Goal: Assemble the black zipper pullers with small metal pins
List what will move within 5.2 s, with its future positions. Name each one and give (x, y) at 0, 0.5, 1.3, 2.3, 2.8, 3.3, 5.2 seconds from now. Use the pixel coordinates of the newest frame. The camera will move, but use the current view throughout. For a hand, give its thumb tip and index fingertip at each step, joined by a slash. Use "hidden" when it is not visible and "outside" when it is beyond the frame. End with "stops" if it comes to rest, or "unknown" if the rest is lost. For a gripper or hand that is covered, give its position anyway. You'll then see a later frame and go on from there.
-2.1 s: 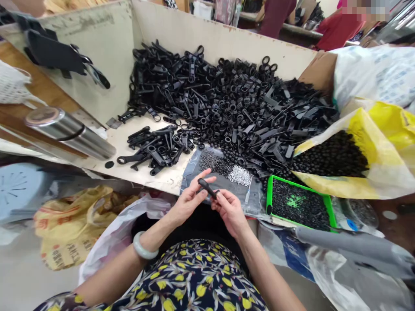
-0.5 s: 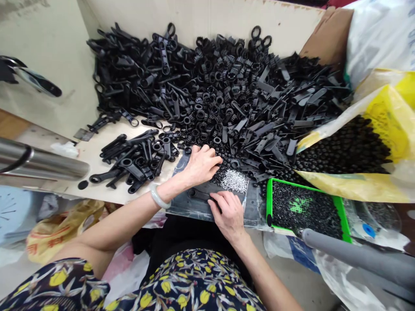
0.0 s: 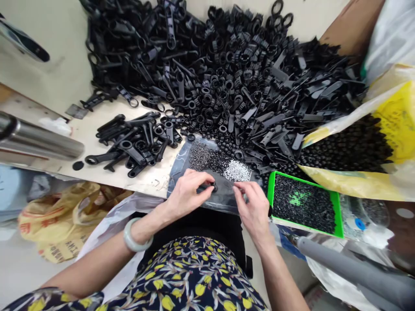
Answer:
gray electric screwdriver: (357, 270) (357, 270) (357, 270) (357, 270) (357, 270) (316, 222) hidden
left hand: (213, 184)/(215, 182) (213, 189)/(217, 187) (216, 191)/(219, 188) (216, 189)/(217, 188) (217, 190)/(217, 189) (217, 190)/(216, 191) (185, 210)/(188, 205)
right hand: (235, 188)/(232, 184) (228, 178)/(229, 181) (230, 185)/(228, 185) (219, 191)/(213, 187) (309, 249)/(315, 248) (275, 202)/(290, 190) unknown

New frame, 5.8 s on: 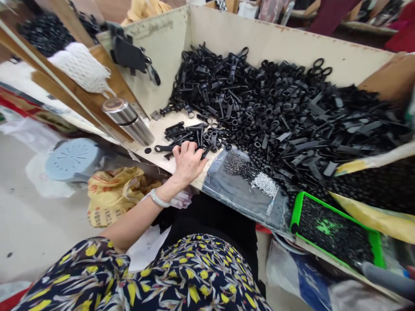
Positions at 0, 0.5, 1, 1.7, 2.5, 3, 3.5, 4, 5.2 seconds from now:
black plastic puller with ring end: hidden (219, 168) (231, 188) (225, 196) (222, 201) (220, 204) (220, 204) (219, 194) (224, 183)
left hand: (207, 159)/(205, 155) (213, 172)/(214, 171) (221, 178)/(224, 176) (234, 194)/(233, 190) (233, 205)/(234, 203) (232, 205)/(232, 206) (232, 204)/(232, 205) (225, 198)/(223, 196) (239, 184)/(236, 189)

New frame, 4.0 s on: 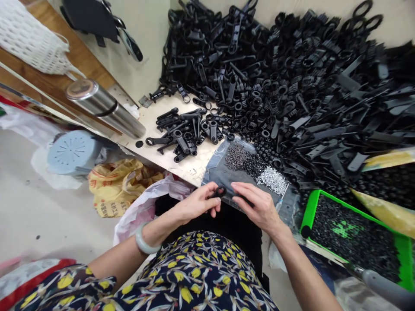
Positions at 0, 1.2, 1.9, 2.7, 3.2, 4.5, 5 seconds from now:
black plastic puller with ring end: (219, 194) (224, 183) (230, 187) (229, 189) (232, 193) (227, 199) (227, 199)
left hand: (225, 199)/(223, 196) (242, 184)/(238, 188) (247, 190)/(237, 199) (247, 192)/(240, 198) (248, 198)/(245, 198) (230, 214)/(232, 203) (226, 214)/(230, 203)
right hand: (237, 198)/(231, 188) (256, 179)/(256, 183) (248, 191)/(244, 192) (246, 198)/(242, 193) (249, 198)/(247, 194) (232, 206)/(230, 202) (232, 205)/(230, 204)

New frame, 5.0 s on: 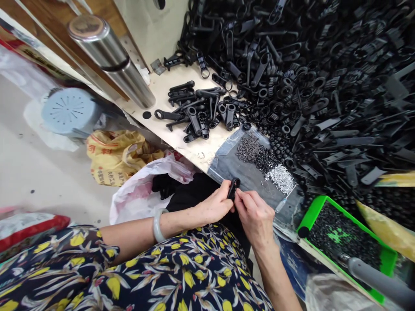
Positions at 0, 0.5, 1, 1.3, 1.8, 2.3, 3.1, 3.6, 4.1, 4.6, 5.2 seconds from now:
black plastic puller with ring end: (233, 189) (234, 188) (231, 189) (229, 191) (244, 178) (249, 182) (249, 180) (242, 180) (242, 178) (240, 178) (253, 185)
left hand: (230, 204)/(236, 194) (232, 204)/(237, 190) (234, 206)/(236, 191) (236, 199)/(237, 188) (254, 183)/(250, 180) (254, 186)/(255, 177) (261, 181)/(255, 178) (252, 179)/(250, 173) (238, 179)/(242, 178) (272, 151)/(271, 151) (266, 177)/(270, 171)
right hand: (238, 196)/(236, 194) (239, 191)/(237, 196) (237, 196)/(231, 196) (241, 206)/(230, 196) (299, 171)/(294, 167) (287, 192)/(290, 188) (246, 201)/(246, 197) (243, 191)/(240, 179) (250, 186)/(247, 179) (246, 188)/(246, 180) (257, 192)/(263, 181)

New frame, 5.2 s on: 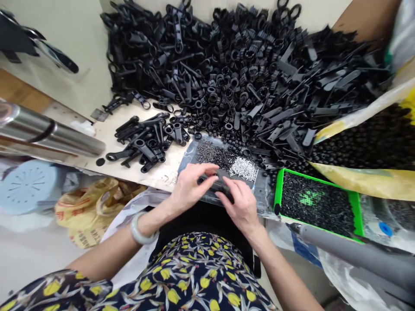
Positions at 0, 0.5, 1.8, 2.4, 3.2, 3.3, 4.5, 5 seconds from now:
gray electric screwdriver: (360, 253) (360, 253) (360, 253) (381, 250) (228, 191) (228, 192) hidden hidden
left hand: (217, 176)/(220, 168) (221, 190)/(224, 189) (222, 189)/(221, 189) (222, 189)/(222, 190) (220, 188)/(219, 192) (220, 188)/(219, 193) (221, 189)/(221, 189) (139, 212)/(144, 204)
right hand: (221, 191)/(223, 178) (231, 182)/(231, 181) (217, 188)/(221, 185) (320, 231)/(350, 213) (225, 177)/(234, 175) (225, 177)/(234, 175) unknown

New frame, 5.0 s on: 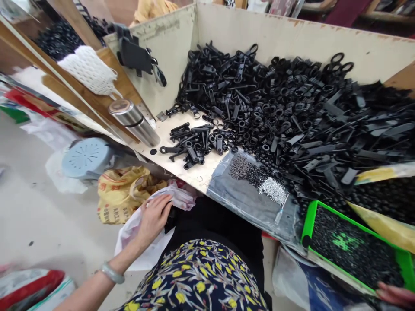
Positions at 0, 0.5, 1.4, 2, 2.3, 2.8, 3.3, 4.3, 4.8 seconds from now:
small dark metal pin: hidden hidden hidden hidden hidden (247, 184) (246, 188) (251, 190) (250, 194)
left hand: (172, 202)/(177, 196) (229, 166)/(229, 166) (227, 175)/(231, 177) (239, 181)/(236, 182) (238, 181)/(236, 182) (248, 184)/(246, 187) (249, 188)/(246, 191) (241, 175)/(242, 179) (217, 157)/(215, 154)

